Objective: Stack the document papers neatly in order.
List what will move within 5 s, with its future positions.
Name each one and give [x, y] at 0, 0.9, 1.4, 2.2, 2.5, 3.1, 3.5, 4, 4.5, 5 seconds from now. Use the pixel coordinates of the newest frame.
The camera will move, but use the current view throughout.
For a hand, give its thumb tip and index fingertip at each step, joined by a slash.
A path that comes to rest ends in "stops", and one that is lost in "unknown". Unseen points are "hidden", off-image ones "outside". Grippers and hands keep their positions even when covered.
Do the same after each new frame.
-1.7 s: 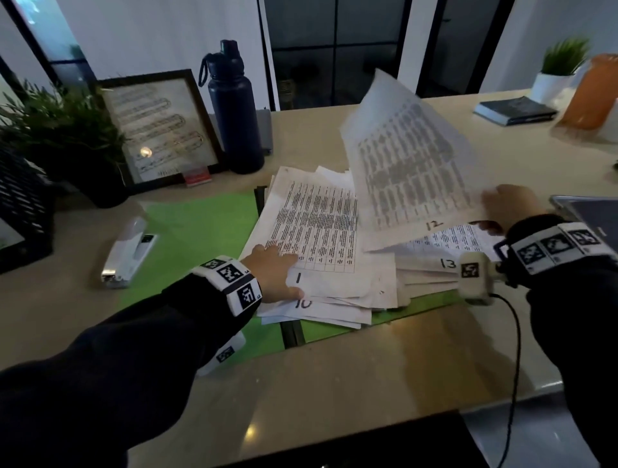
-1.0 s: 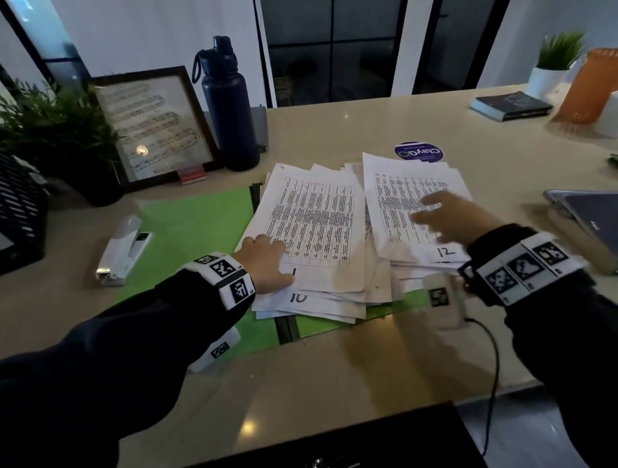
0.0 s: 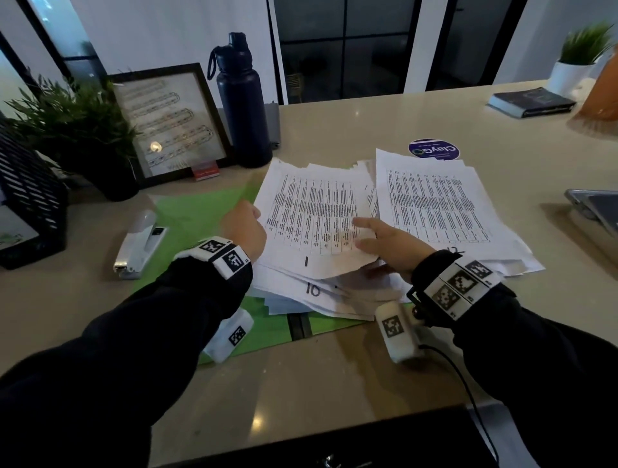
printed sheet numbered 10: [317, 292] [317, 292] [317, 292] [317, 292] [317, 292] [317, 292] [317, 292] [320, 248] [319, 244] hidden
printed sheet numbered 9: hidden hidden hidden [332, 248] [336, 241] [340, 258] hidden hidden hidden hidden
printed sheet numbered 1: [311, 214] [296, 199] [313, 203] [302, 194] [310, 192] [317, 205] [308, 191] [310, 202] [309, 200] [304, 177]
left hand: [247, 223]/[253, 214] [282, 215]/[287, 157] [323, 286]/[305, 268] [294, 223]/[288, 228] [291, 218]/[298, 165] [328, 300]/[320, 269] [295, 215]/[296, 204] [292, 244]/[322, 239] [332, 255]/[325, 249] [285, 209]/[292, 202]
right hand: [353, 242]/[348, 224] [372, 248]/[367, 250] [360, 242]/[358, 234] [359, 243]/[351, 228] [375, 245]/[371, 235] [365, 247]/[355, 248] [365, 228]/[369, 222] [357, 260]/[352, 263] [339, 251]/[332, 251] [356, 240]/[352, 238]

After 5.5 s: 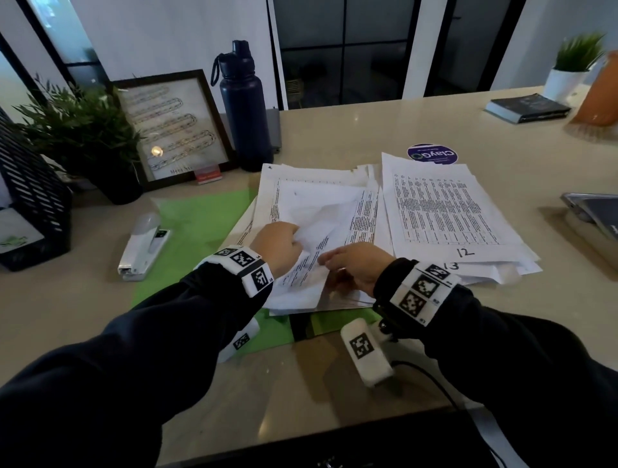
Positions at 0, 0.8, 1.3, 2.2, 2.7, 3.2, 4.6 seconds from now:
printed sheet numbered 11: [314, 253] [449, 214] [460, 206] [460, 206] hidden hidden hidden
printed sheet numbered 10: hidden hidden [352, 250] [375, 195] [435, 219] [440, 213] [448, 207]
printed sheet numbered 1: [307, 198] [300, 194] [309, 203] [302, 200] [327, 192] [324, 190] [321, 213]
stack of numbered printed sheets: hidden [336, 277] [336, 277] [336, 277] [336, 277] [336, 277] [336, 250]
left hand: [295, 236]/[298, 243] [306, 251]/[302, 258] [329, 267]/[334, 249] [304, 249]/[319, 227] [303, 233]/[321, 211] [297, 229]/[317, 206] [343, 301]/[334, 246]
right hand: [327, 267]/[316, 264] [507, 243]/[510, 230] [364, 214]/[374, 224] [429, 189]/[425, 198] [492, 235]/[506, 251] [501, 227]/[511, 219] [373, 256]/[379, 269]

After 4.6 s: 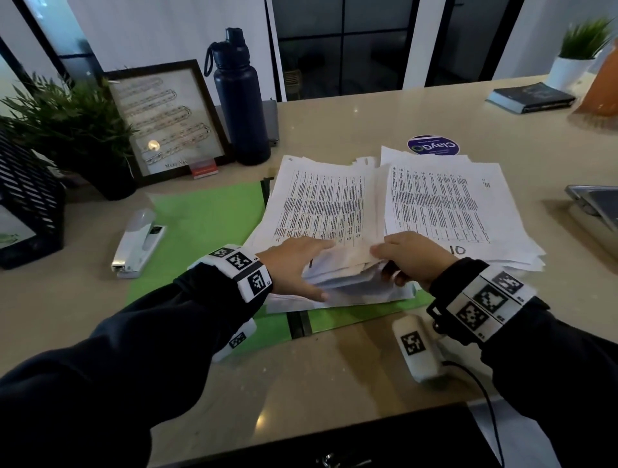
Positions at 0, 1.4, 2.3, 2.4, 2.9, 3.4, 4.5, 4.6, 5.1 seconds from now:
printed sheet numbered 1: [319, 207] [308, 195] [314, 182] [299, 164] [306, 190] [305, 195] [305, 197] [306, 191] [301, 178]
stack of numbered printed sheets: [333, 246] [329, 217] [324, 230] [325, 220] [323, 226] [324, 223] [321, 231] stops
left hand: [341, 298]/[332, 241] [335, 236]/[309, 250] [311, 211]/[297, 238] [289, 198]/[284, 231] [320, 226]/[304, 254] [348, 262]/[346, 257] [328, 251]/[304, 260] [314, 232]/[297, 247] [284, 203]/[282, 176]
right hand: [372, 251]/[378, 265] [360, 212]/[353, 188] [361, 253]/[345, 201] [372, 257]/[356, 211] [349, 215]/[336, 248] [345, 234]/[343, 254] [350, 253]/[352, 261] [346, 254]/[351, 265] [352, 254]/[348, 263]

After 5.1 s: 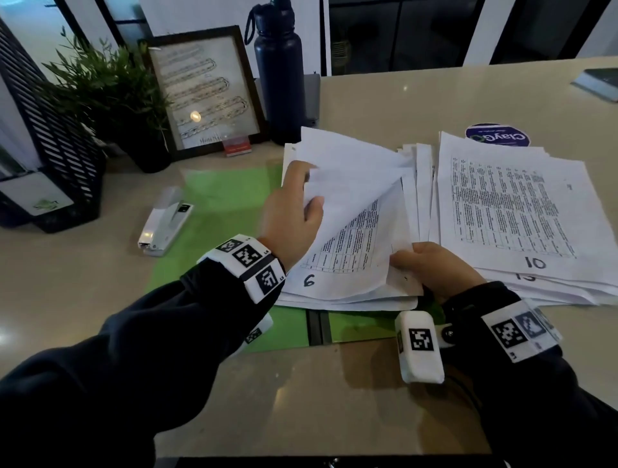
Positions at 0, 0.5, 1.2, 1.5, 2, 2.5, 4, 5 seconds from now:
printed sheet numbered 1: [338, 169] [335, 193] [337, 194] [336, 196] [337, 190] [339, 193] [344, 184] [341, 161]
left hand: [315, 195]/[316, 164] [364, 266]/[343, 263] [371, 265]/[362, 268] [345, 243]/[364, 238] [336, 208]/[339, 163] [339, 215]/[337, 199] [324, 199]/[320, 167] [316, 198]/[329, 170]

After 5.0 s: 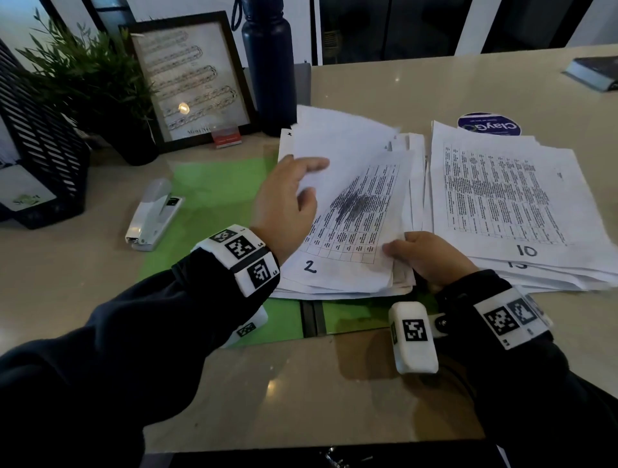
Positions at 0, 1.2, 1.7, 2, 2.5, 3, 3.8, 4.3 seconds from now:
printed sheet numbered 1: [333, 150] [332, 179] [332, 185] [337, 165] [334, 180] [338, 191] [333, 187] [328, 189]
left hand: [308, 187]/[320, 158] [344, 223]/[357, 210] [367, 271]/[356, 238] [326, 188]/[310, 195] [338, 223]/[356, 215] [334, 239]/[349, 229] [358, 272]/[346, 213] [374, 257]/[359, 209]
right hand: [379, 245]/[376, 255] [380, 239]/[376, 252] [373, 232]/[375, 255] [373, 251]/[375, 255] [400, 204]/[379, 232] [397, 235]/[384, 242] [376, 263]/[369, 241] [378, 265]/[369, 244]

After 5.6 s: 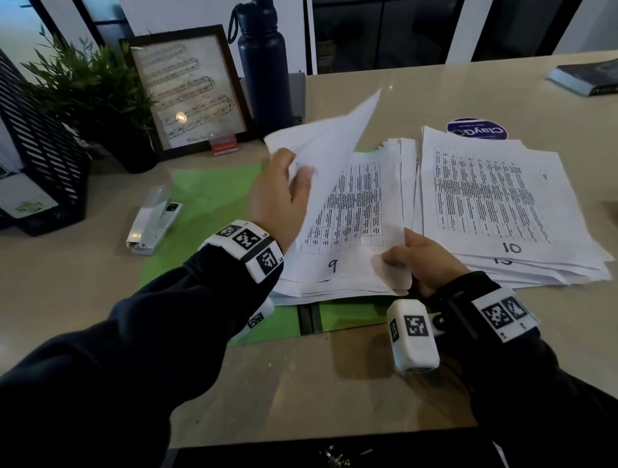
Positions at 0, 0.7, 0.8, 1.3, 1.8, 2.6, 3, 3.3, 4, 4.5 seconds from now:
printed sheet numbered 9: [350, 217] [351, 234] [351, 234] [351, 227] [369, 203] [489, 201] stops
printed sheet numbered 1: [317, 159] [313, 188] [313, 188] [312, 186] [305, 183] [327, 193] [323, 195] [325, 196] [313, 192] [316, 186]
stack of numbered printed sheets: [343, 261] [340, 262] [339, 263] [334, 262] [334, 241] [334, 241] [334, 241] [334, 241] [328, 237] [331, 234]
left hand: [307, 163]/[299, 164] [305, 217]/[335, 210] [305, 217]/[333, 208] [302, 211]/[325, 192] [298, 203]/[317, 176] [333, 246]/[366, 222] [306, 238]/[337, 218] [294, 219]/[314, 197] [350, 256]/[353, 224] [314, 213]/[348, 153]
right hand: [383, 257]/[371, 242] [372, 243]/[386, 213] [369, 240]/[387, 214] [376, 238]/[389, 217] [417, 199]/[424, 215] [558, 197]/[603, 173] [385, 238]/[384, 233] [392, 237]/[385, 236] [373, 245]/[364, 206] [400, 238]/[396, 214]

